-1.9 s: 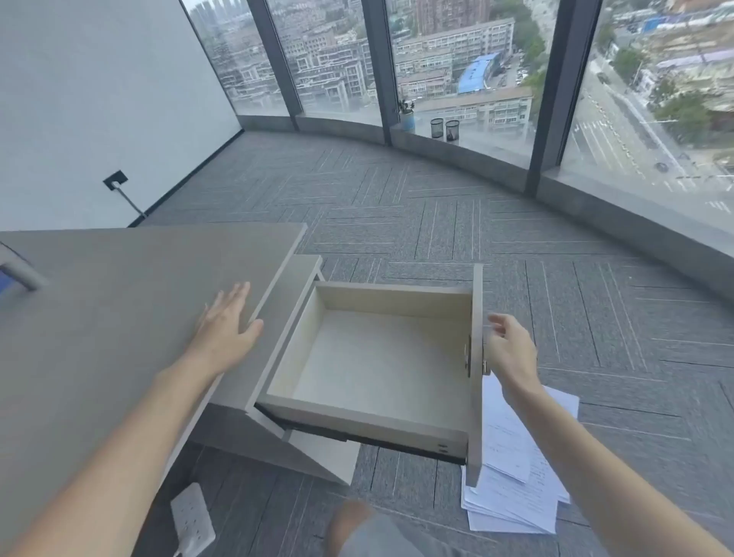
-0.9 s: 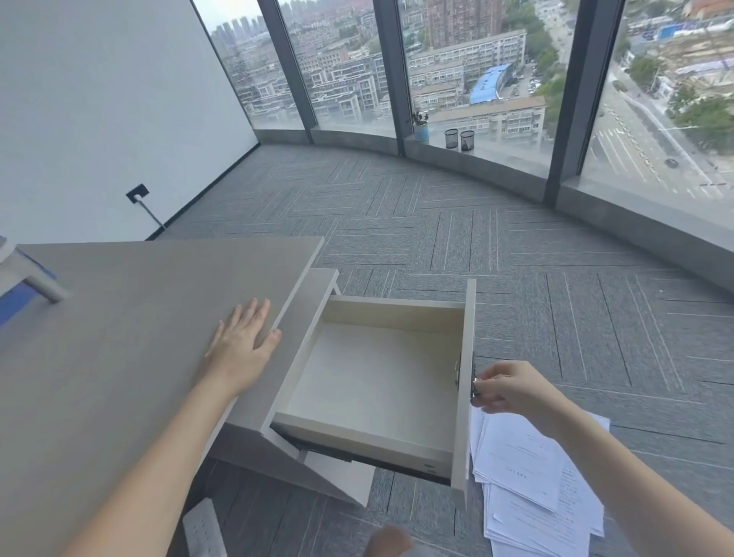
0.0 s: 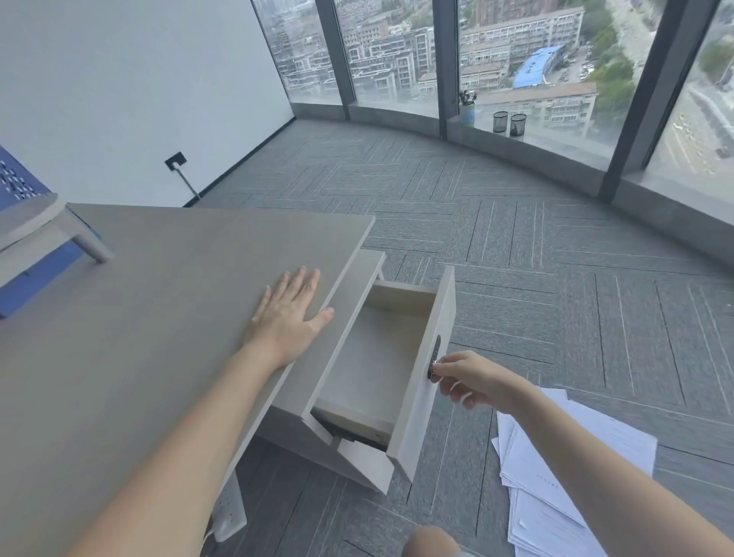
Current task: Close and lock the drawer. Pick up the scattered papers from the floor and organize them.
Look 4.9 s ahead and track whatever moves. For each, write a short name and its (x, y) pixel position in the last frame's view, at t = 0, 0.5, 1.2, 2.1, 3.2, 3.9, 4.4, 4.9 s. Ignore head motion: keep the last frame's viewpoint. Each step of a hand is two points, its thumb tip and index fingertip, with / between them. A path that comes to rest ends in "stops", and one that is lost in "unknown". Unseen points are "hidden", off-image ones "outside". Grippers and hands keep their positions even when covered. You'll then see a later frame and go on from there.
grey cabinet drawer: (392, 365) (376, 361) (357, 348) (353, 343) (353, 343) (353, 343) (353, 343) hidden
small metal drawer key: (434, 371) (390, 360) (358, 350) (357, 346) (357, 348) (357, 348) (357, 348) hidden
left hand: (327, 307)/(314, 267) (326, 307)/(314, 267) (326, 307)/(313, 267) (326, 306)/(313, 266) (460, 325)/(460, 305) (639, 358)/(632, 335) (605, 363)/(598, 352) (569, 390)/(562, 381)
right hand: (434, 370)/(435, 385) (391, 359)/(392, 372) (361, 353)/(360, 363) (372, 350)/(362, 347) (549, 379)/(554, 341) outside outside (682, 410)/(678, 405)

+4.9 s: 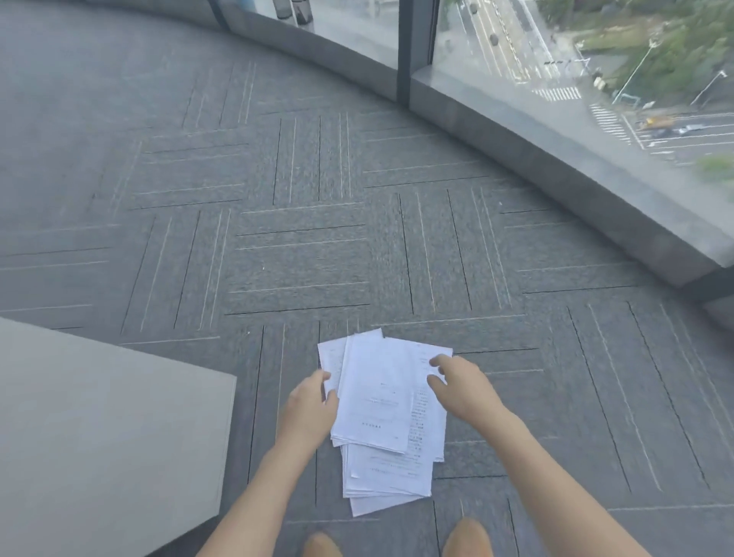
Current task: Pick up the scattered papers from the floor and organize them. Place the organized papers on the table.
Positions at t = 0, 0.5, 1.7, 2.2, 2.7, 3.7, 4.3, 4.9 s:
stack of white printed papers: (384, 416) (384, 416) (379, 415) (374, 416) (370, 416) (357, 385) (112, 327) hidden
left hand: (332, 392)/(330, 376) (336, 400)/(332, 393) (337, 399)/(337, 408) (339, 398)/(339, 392) (344, 404)/(347, 405) (334, 391)/(338, 381) (47, 305)/(65, 289) unknown
right hand: (432, 376)/(433, 364) (414, 403)/(417, 391) (409, 408)/(423, 387) (404, 408)/(423, 387) (394, 413)/(411, 391) (391, 387)/(384, 373) (225, 287)/(185, 272) unknown

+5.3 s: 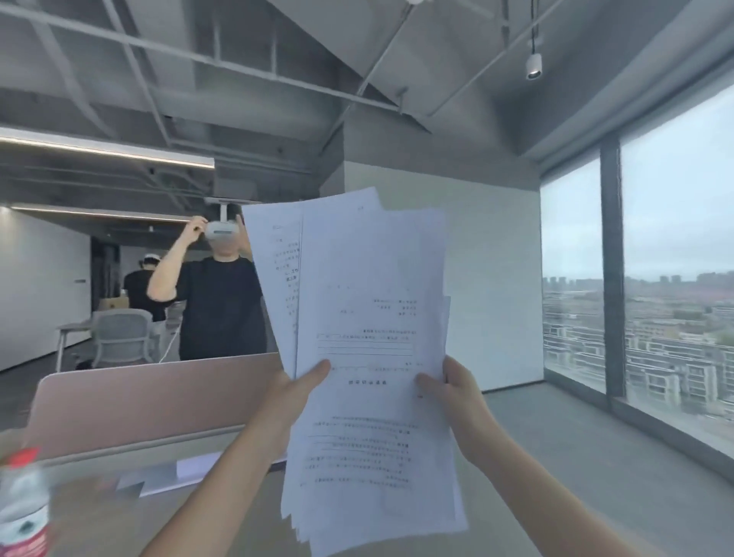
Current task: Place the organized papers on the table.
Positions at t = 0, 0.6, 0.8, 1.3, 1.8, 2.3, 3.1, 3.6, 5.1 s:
stack of white printed papers: (367, 373) (284, 418) (278, 445) (282, 458) (280, 474) (281, 467) (286, 478) (286, 474) (285, 472)
left hand: (332, 363)/(333, 359) (256, 435)/(254, 429) (251, 449)/(248, 439) (259, 455)/(247, 450) (259, 489)/(255, 483) (259, 475)/(252, 470) (268, 500)/(261, 491) (271, 517)/(264, 512) (273, 516)/(266, 511)
right hand: (423, 385)/(413, 371) (329, 441)/(326, 436) (318, 446)/(315, 433) (316, 446)/(315, 431) (312, 472)/(315, 456) (310, 461)/(313, 444) (318, 461)/(329, 445) (317, 478)/(320, 465) (325, 487)/(326, 488)

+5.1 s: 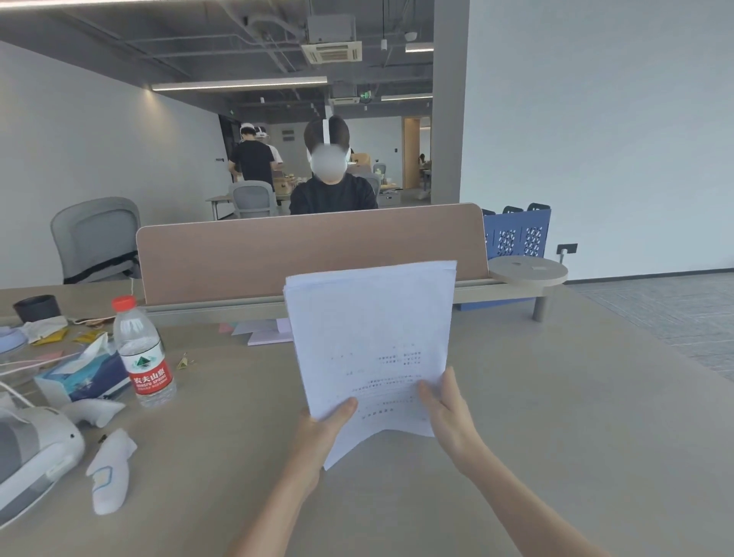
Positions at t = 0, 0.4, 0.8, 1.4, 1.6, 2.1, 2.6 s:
stack of white printed papers: (373, 354) (410, 364) (515, 387) (603, 389) (609, 386) (608, 374) (599, 368)
left hand: (358, 401)/(351, 392) (389, 385)/(393, 384) (462, 386)/(472, 385) (539, 380)/(538, 367) (552, 374)/(558, 368) (560, 362)/(559, 361) (560, 361)/(561, 363)
right hand: (423, 380)/(425, 379) (468, 383)/(465, 381) (581, 407)/(560, 391) (674, 404)/(648, 388) (675, 394)/(653, 380) (668, 374)/(651, 364) (650, 362)/(645, 355)

